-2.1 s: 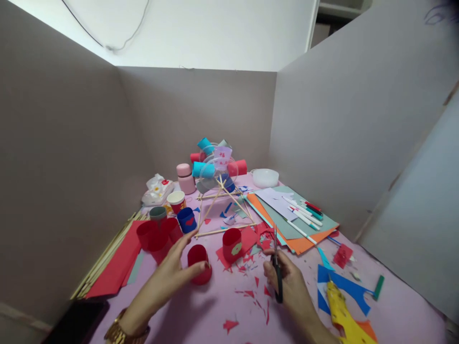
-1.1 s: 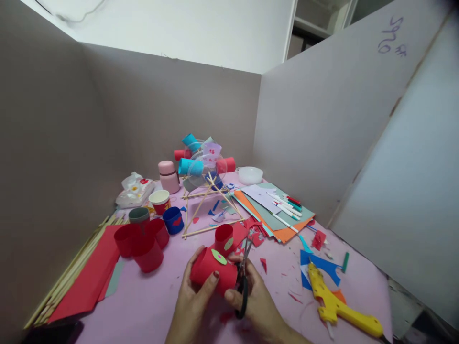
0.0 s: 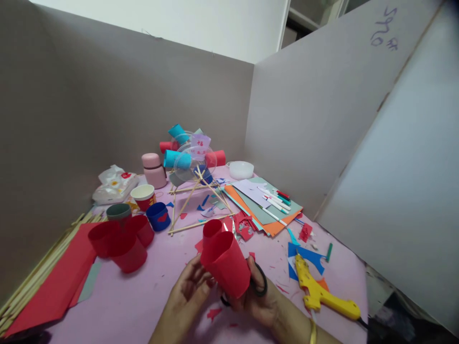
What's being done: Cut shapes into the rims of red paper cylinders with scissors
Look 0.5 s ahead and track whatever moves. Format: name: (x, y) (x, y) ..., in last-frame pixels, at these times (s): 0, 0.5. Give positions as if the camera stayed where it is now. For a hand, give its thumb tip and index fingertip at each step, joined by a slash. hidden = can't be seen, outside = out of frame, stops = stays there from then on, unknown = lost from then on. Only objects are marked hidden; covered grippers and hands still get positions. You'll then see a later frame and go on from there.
black-handled scissors: (250, 269) (232, 277)
red paper cylinder with green sticker: (226, 264) (219, 313)
left hand: (212, 278)/(210, 251) (187, 272)/(215, 258)
right hand: (249, 257)/(224, 269) (241, 283)/(214, 280)

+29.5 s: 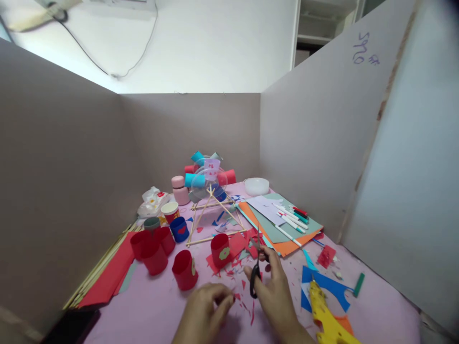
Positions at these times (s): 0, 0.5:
left hand: (232, 294)/(235, 300) (187, 273)/(178, 241)
right hand: (251, 267)/(256, 250) (240, 276)/(245, 259)

